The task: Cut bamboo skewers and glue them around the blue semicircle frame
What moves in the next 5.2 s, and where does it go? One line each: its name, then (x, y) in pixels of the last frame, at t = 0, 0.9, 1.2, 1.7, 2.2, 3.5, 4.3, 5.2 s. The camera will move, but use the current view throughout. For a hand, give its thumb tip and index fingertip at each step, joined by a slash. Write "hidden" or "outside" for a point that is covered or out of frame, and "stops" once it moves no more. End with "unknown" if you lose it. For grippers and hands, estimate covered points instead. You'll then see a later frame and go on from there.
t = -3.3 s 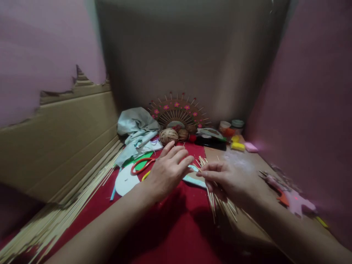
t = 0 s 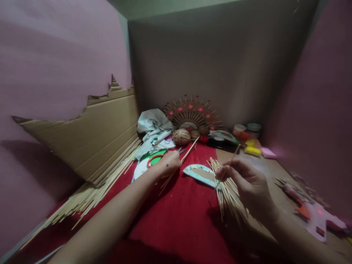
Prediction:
red and yellow scissors: (157, 159) (157, 159) (157, 159) (157, 159) (157, 159) (157, 159) (157, 159) (176, 168)
short bamboo skewer: (227, 168) (225, 167) (223, 165) (222, 165) (221, 167) (216, 166) (212, 163) (232, 208)
bamboo skewer: (180, 163) (181, 146) (205, 136) (229, 135) (232, 136) (226, 136) (218, 142) (224, 185)
left hand: (178, 165)/(178, 168) (180, 158)/(177, 164) (208, 177)/(205, 182) (215, 181)/(214, 188) (216, 186)/(215, 192) (207, 191)/(208, 196) (207, 192)/(208, 192) unknown
right hand: (224, 166)/(224, 170) (220, 167)/(221, 171) (218, 171)/(217, 170) (217, 176)/(215, 171) (216, 178)/(215, 174) (212, 161)/(211, 157) (210, 152)/(212, 156) (220, 180)/(222, 182)

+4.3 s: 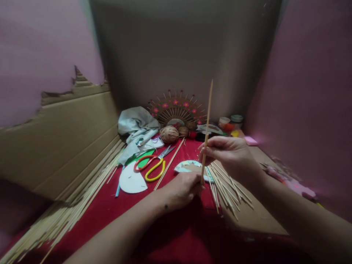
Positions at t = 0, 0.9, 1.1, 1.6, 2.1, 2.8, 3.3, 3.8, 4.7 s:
red and yellow scissors: (154, 164) (163, 172) (165, 174) (179, 183) (182, 187) (177, 190) (171, 180) (173, 182) (176, 185)
short bamboo skewer: (204, 158) (227, 200) (232, 196) (232, 204) (231, 208) (229, 206) (228, 180) hidden hidden
bamboo skewer: (207, 136) (217, 178) (221, 173) (217, 178) (214, 182) (212, 183) (208, 176) (203, 166) (201, 164)
right hand: (201, 147)/(203, 150) (213, 174)/(214, 175) (222, 175)/(217, 177) (221, 187)/(220, 190) (220, 196)/(220, 196) (215, 188)/(211, 191) (212, 152)/(216, 154) (199, 169)/(200, 174) (199, 167)/(201, 175)

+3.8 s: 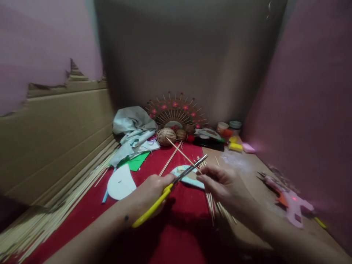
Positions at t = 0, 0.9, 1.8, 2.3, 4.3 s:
red and yellow scissors: (167, 190) (170, 193) (170, 194) (138, 173) (135, 182)
bamboo skewer: (201, 174) (198, 172) (199, 172) (204, 175) (211, 176)
right hand: (196, 177)/(196, 183) (196, 176)/(198, 184) (201, 177)/(200, 183) (202, 176)/(197, 180) (221, 159)/(220, 155)

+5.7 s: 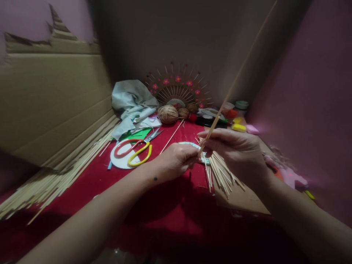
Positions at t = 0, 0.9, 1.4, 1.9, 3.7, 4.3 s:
red and yellow scissors: (137, 150) (137, 150) (141, 148) (133, 147) hidden (168, 144)
bamboo skewer: (209, 136) (214, 133) (228, 194) (233, 191) (239, 184) hidden
bamboo skewer: (229, 94) (224, 104) (217, 163) (223, 160) hidden (207, 147)
left hand: (198, 159)/(198, 166) (201, 162)/(198, 169) (145, 150)/(142, 145) (139, 152)/(147, 139) unknown
right hand: (204, 141)/(200, 136) (211, 136)/(207, 148) (207, 149)/(209, 155) (218, 160)/(215, 165) (217, 141)/(215, 146) (207, 130)/(209, 137)

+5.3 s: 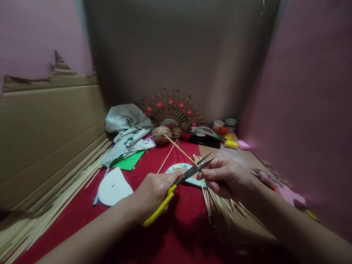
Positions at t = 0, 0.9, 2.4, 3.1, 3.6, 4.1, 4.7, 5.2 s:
red and yellow scissors: (172, 190) (175, 191) (130, 175) stops
bamboo skewer: (203, 170) (204, 170) (217, 203) (219, 208) (203, 182) (206, 173) (205, 158) (204, 161)
bamboo skewer: (167, 157) (167, 157) (167, 157) (167, 157) (167, 157) (173, 148) (211, 132) (211, 132)
left hand: (171, 193)/(189, 175) (172, 196)/(188, 182) (180, 173)/(177, 172) (148, 214)/(138, 226) (147, 183)/(145, 188) (157, 171)/(160, 175) (196, 179)/(197, 184) (200, 187)/(199, 194)
right hand: (200, 174)/(198, 178) (204, 174)/(203, 179) (194, 184)/(190, 187) (207, 160)/(206, 162) (210, 159)/(210, 157) (206, 163)/(208, 166) (201, 165)/(201, 164) (199, 170)/(198, 169)

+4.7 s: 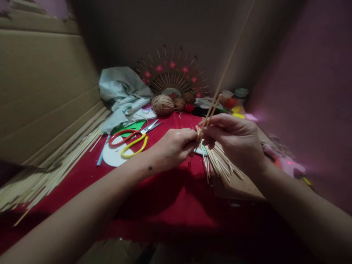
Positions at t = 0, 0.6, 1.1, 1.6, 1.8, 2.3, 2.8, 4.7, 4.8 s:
red and yellow scissors: (133, 139) (133, 139) (133, 139) (133, 139) (133, 139) (133, 139) (122, 131) hidden (178, 150)
bamboo skewer: (209, 121) (207, 124) (210, 124) (212, 121) (210, 125) (222, 183) (226, 181) (235, 177) (233, 179)
bamboo skewer: (223, 79) (223, 80) (229, 79) (231, 83) (230, 82) (218, 146) (222, 149) (220, 143) (217, 144)
left hand: (196, 145)/(197, 150) (199, 153)/(198, 159) (197, 154)/(196, 160) (194, 156)/(196, 162) (193, 157)/(196, 163) (162, 141)/(160, 137) (134, 137)/(135, 123) unknown
right hand: (203, 130)/(204, 128) (201, 134)/(200, 133) (208, 119)/(205, 111) (208, 119)/(207, 114) (208, 120)/(208, 118) (208, 123)/(213, 130) (209, 142)/(210, 145) (213, 151)/(213, 154) (212, 151)/(211, 155)

